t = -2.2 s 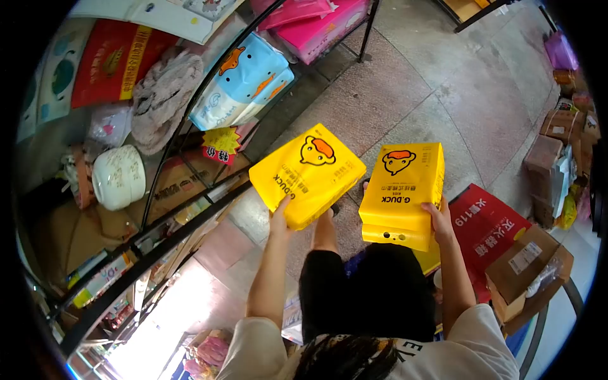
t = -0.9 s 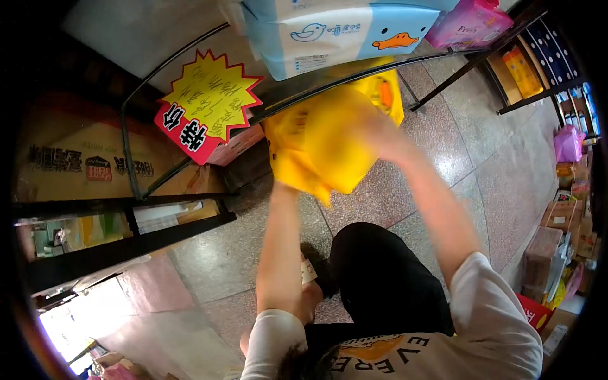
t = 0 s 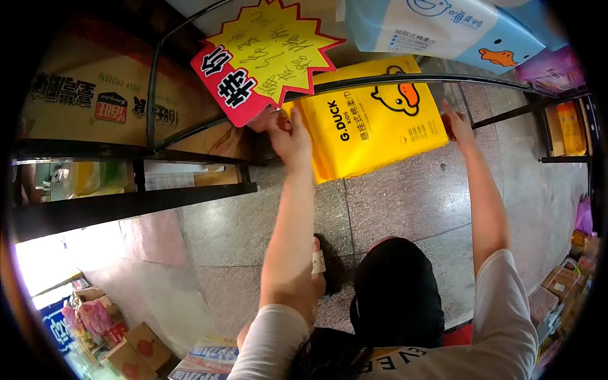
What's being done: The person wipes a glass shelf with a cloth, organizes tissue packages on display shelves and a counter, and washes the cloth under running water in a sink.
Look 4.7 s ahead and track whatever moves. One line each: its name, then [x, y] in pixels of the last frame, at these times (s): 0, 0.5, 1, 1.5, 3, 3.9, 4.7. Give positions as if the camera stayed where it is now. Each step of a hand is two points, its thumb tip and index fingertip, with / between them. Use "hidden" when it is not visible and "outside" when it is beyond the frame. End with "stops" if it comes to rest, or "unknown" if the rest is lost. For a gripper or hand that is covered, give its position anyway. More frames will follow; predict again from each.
yellow G.Duck tissue pack: [371, 119] [363, 127] [366, 129] [304, 132] [308, 132] [275, 134] [275, 130]
pink tissue multipack: [261, 120] [271, 102] [280, 188] [241, 255] [241, 267] [218, 291] [230, 280]
left hand: [296, 108]/[283, 108] [255, 94]/[244, 92] [239, 178]/[247, 178] [226, 287]/[232, 281] [201, 314]/[197, 295] [179, 317]/[183, 307] [187, 312]/[190, 301]
right hand: [440, 107]/[446, 114] [423, 131]/[417, 129] [430, 125]/[419, 122] [308, 190]/[309, 181] [337, 145]/[352, 129] [310, 109]/[296, 107] [298, 202]/[295, 192]

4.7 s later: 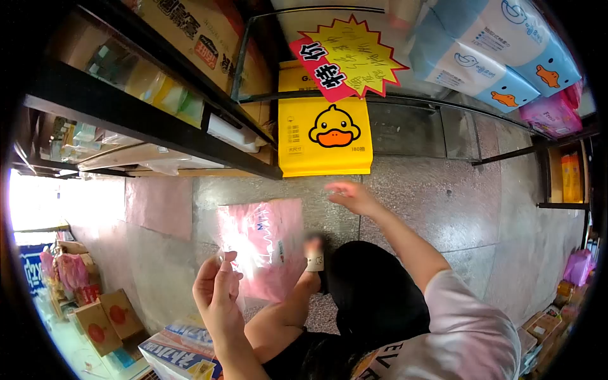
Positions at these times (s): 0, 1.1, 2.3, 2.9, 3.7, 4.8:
pink tissue multipack: [261, 247] [287, 244] [307, 117] [322, 108] [382, 134] [378, 123]
left hand: [225, 264]/[230, 254] [286, 292]/[284, 288] [308, 164]/[320, 140] [319, 115]/[315, 112] [352, 177]/[330, 144] [348, 183]/[337, 152]
right hand: [333, 191]/[330, 183] [340, 186]/[325, 205] [362, 154]/[372, 134] [380, 188]/[387, 172] [427, 124]/[412, 125] [410, 122]/[413, 107]

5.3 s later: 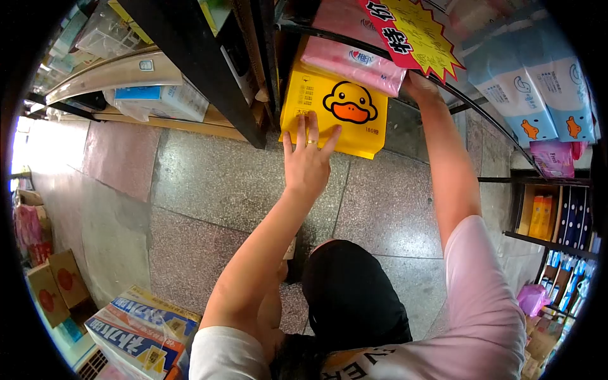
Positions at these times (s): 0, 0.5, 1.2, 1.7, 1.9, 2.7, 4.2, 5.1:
yellow G.Duck tissue pack: [334, 106] [322, 97] [320, 96] [320, 97] [312, 97] [338, 128] [344, 128] [344, 128]
pink tissue multipack: [355, 52] [395, 100] [401, 115] [393, 108] [382, 102] [332, 76] [354, 78] [358, 72]
left hand: [323, 160]/[338, 128] [318, 159]/[334, 129] [308, 150]/[296, 119] [307, 146]/[282, 119] [307, 145]/[281, 118] [307, 125]/[283, 111] [361, 78]/[313, 65] [371, 82]/[322, 54]
right hand: [399, 58]/[398, 51] [437, 96]/[423, 89] [446, 116]/[429, 110] [436, 108]/[422, 104] [424, 100]/[412, 95] [374, 137]/[384, 115] [391, 111]/[381, 102] [395, 101]/[385, 94]

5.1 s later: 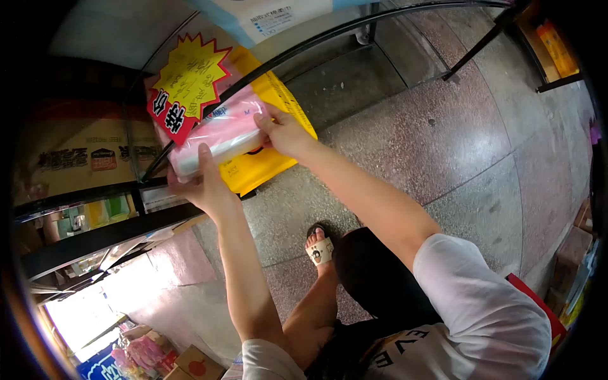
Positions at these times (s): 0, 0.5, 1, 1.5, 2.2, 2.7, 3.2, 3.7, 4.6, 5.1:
yellow G.Duck tissue pack: [266, 147] [266, 147] [243, 142] [253, 130] [254, 131] [255, 135] [269, 142] stops
pink tissue multipack: [214, 128] [275, 105] [313, 94] [365, 99] [351, 101] [367, 102] [381, 159] [351, 194] [212, 135] [218, 133]
left hand: [204, 148]/[173, 162] [250, 149]/[247, 155] [240, 170]/[263, 165] [240, 159]/[258, 155] [240, 155]/[262, 149] [248, 157]/[271, 170] [275, 200]/[268, 183] [315, 249]/[303, 218] [200, 157]/[204, 148] unknown
right hand: [255, 116]/[255, 109] [331, 96]/[324, 92] [354, 90]/[347, 81] [395, 108]/[394, 94] [382, 113]/[391, 87] [402, 119]/[402, 96] [431, 185]/[425, 147] [413, 210]/[397, 178] [466, 217]/[458, 214] unknown

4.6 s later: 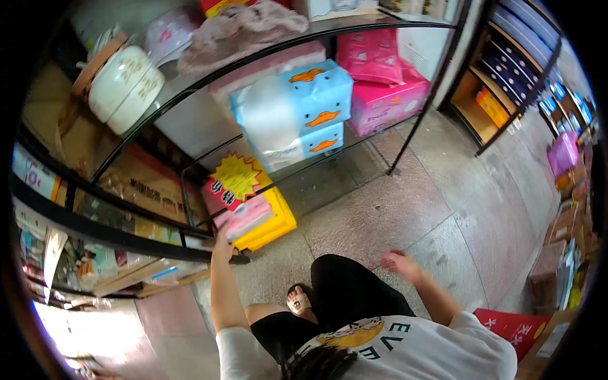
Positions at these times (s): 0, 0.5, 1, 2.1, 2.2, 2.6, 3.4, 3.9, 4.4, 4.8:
yellow and red starburst price sign: [233, 180] [233, 180] [233, 180] [240, 173] [240, 173] [233, 185] [198, 192] [197, 194] stops

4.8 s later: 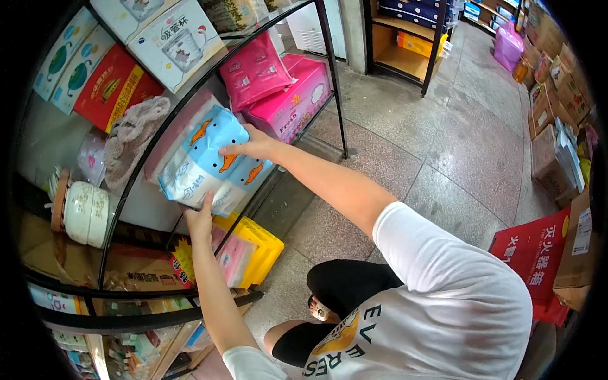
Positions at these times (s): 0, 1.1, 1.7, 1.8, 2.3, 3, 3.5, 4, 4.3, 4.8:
blue and white duck tissue pack: [203, 157] [216, 146] [216, 146] [216, 146] hidden hidden hidden hidden hidden hidden
left hand: [211, 194]/[188, 188] [310, 297]/[300, 277] [398, 99]/[366, 115] [394, 82]/[366, 96] [339, 83]/[340, 96] [271, 23]/[273, 28] [226, 2]/[225, 6] outside outside outside
right hand: [223, 154]/[224, 139] [261, 202]/[289, 194] [525, 151]/[526, 156] [526, 129]/[527, 134] outside/[376, 1] outside outside outside stops

